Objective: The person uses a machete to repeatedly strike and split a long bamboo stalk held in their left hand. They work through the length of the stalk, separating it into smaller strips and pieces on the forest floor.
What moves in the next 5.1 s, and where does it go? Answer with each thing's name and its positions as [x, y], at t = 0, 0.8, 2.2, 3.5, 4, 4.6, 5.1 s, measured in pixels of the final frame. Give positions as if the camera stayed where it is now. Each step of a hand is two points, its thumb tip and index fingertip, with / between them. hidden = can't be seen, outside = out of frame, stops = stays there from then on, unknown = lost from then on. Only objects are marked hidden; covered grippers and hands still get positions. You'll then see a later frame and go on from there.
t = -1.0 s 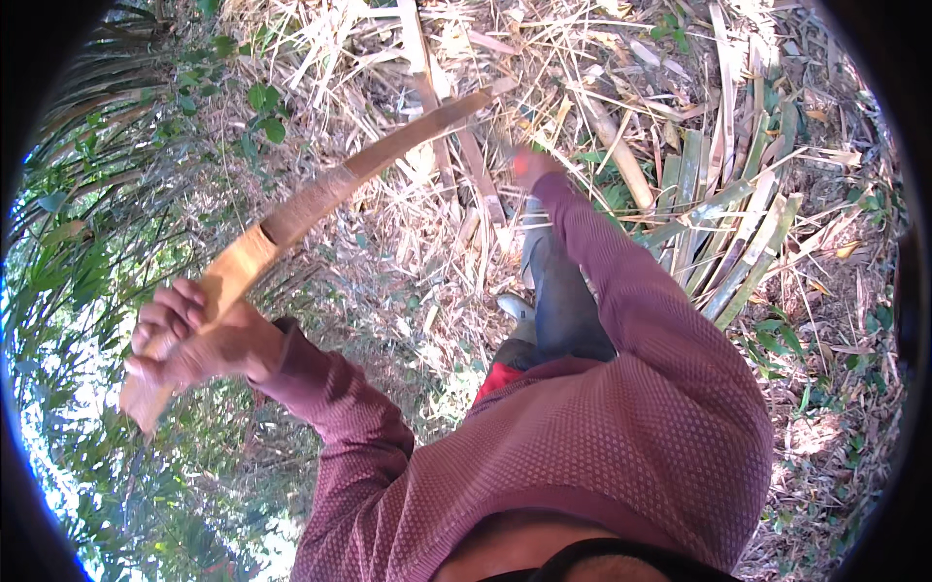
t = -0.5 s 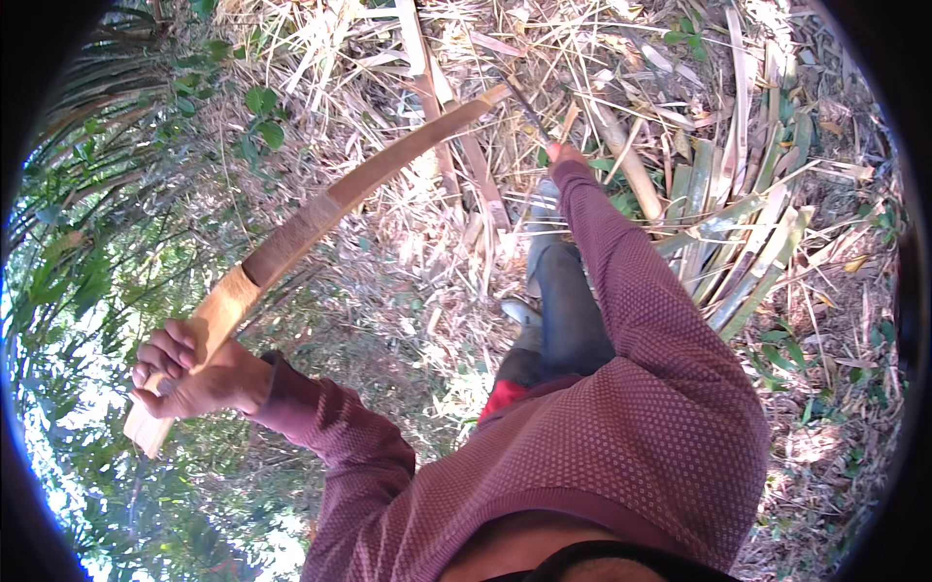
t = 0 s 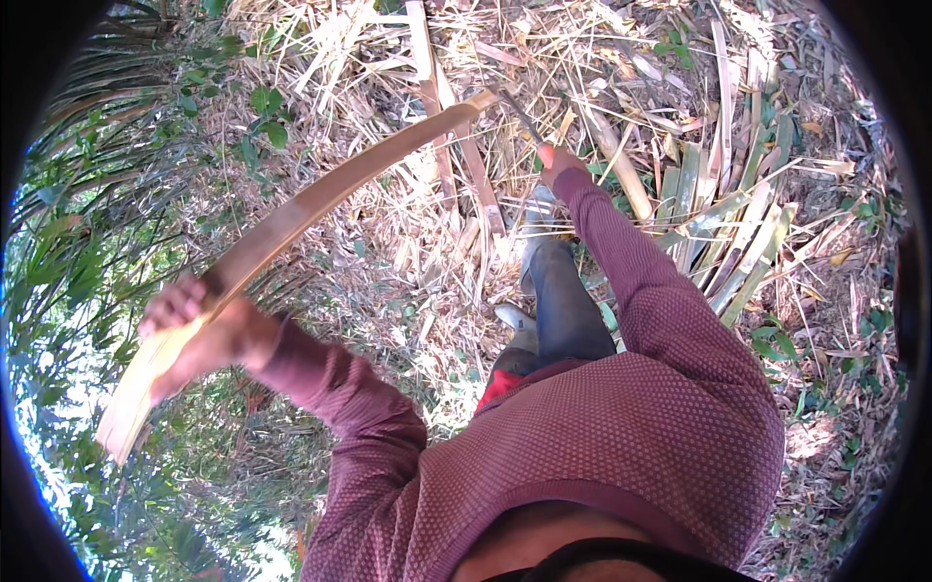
machete with orange handle: [523, 118] [464, 129] [430, 215] [655, 275] [597, 350] [596, 379] [598, 366]
long split bamboo strip: [291, 218] [254, 434] [271, 449] [290, 389] [435, 298] [762, 318] [804, 237]
left hand: [159, 413]/[160, 327] outside/[231, 565] [237, 560]/[226, 539] [146, 501]/[143, 471] [129, 440]/[154, 412] [813, 447]/[839, 364] [448, 290]/[447, 282]
right hand: [547, 170]/[558, 157] [511, 186]/[514, 160] [500, 268]/[490, 241] [627, 303]/[640, 295] [579, 378]/[582, 368] [567, 409]/[573, 402] [577, 394]/[581, 382]

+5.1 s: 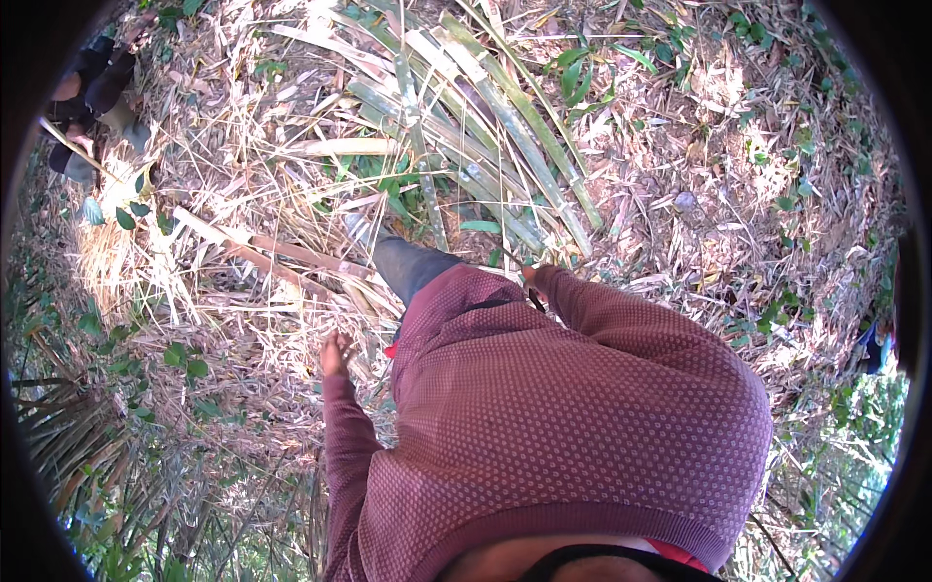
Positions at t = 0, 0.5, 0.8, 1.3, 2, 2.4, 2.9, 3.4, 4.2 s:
machete with orange handle: [513, 256] [485, 230] [491, 227] [500, 221] [512, 213] [521, 225] [510, 224] [465, 209] hidden
split bamboo strip with green back: [255, 259] [255, 259] [255, 259] [255, 259] [212, 240] [225, 239] [224, 244] [245, 365] [104, 412]
left hand: [334, 328]/[338, 329] [369, 352]/[375, 349] [358, 345]/[362, 341] [366, 319]/[373, 315] [220, 232]/[209, 240] [217, 227]/[205, 237] [224, 235]/[212, 247] [247, 374]/[247, 375] [108, 453]/[91, 392]
right hand: [526, 289]/[521, 281] [528, 262]/[526, 248] [537, 226]/[532, 210] [520, 202]/[504, 189] [531, 226]/[545, 218] [550, 252]/[562, 245] [525, 247]/[538, 239] [480, 228]/[491, 218] [498, 235]/[515, 230]

